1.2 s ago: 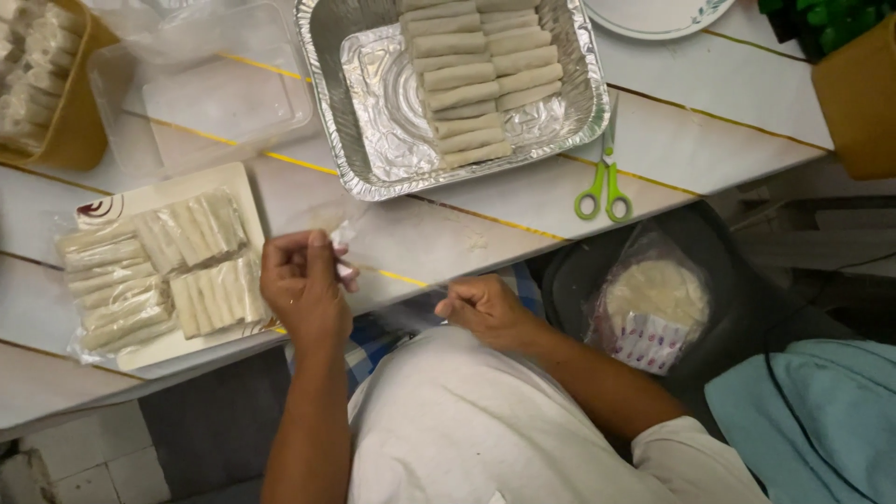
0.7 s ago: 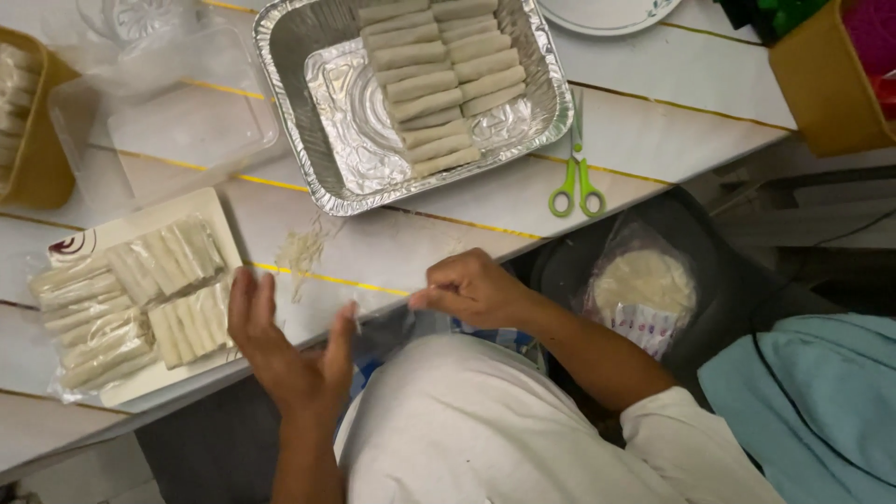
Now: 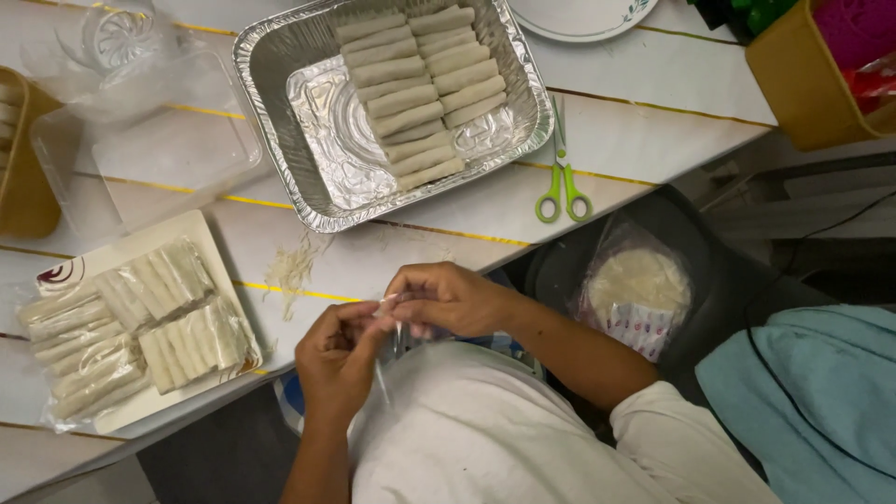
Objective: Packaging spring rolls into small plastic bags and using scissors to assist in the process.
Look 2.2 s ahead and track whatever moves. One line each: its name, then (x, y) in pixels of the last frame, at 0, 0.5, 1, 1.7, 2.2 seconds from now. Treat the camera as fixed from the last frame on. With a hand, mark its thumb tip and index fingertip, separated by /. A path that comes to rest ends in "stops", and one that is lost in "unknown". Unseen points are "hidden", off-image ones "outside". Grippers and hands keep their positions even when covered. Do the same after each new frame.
small clear plastic bag: (386, 353) (381, 348) (400, 339) (433, 308) (441, 284)
left hand: (386, 319)/(375, 310) (372, 309)/(370, 312) (376, 287)/(376, 303) (424, 274)/(418, 277) (416, 243)/(417, 279)
right hand: (395, 313)/(388, 313) (395, 303)/(406, 313) (406, 290)/(428, 308) (427, 256)/(437, 272) (448, 248)/(485, 260)

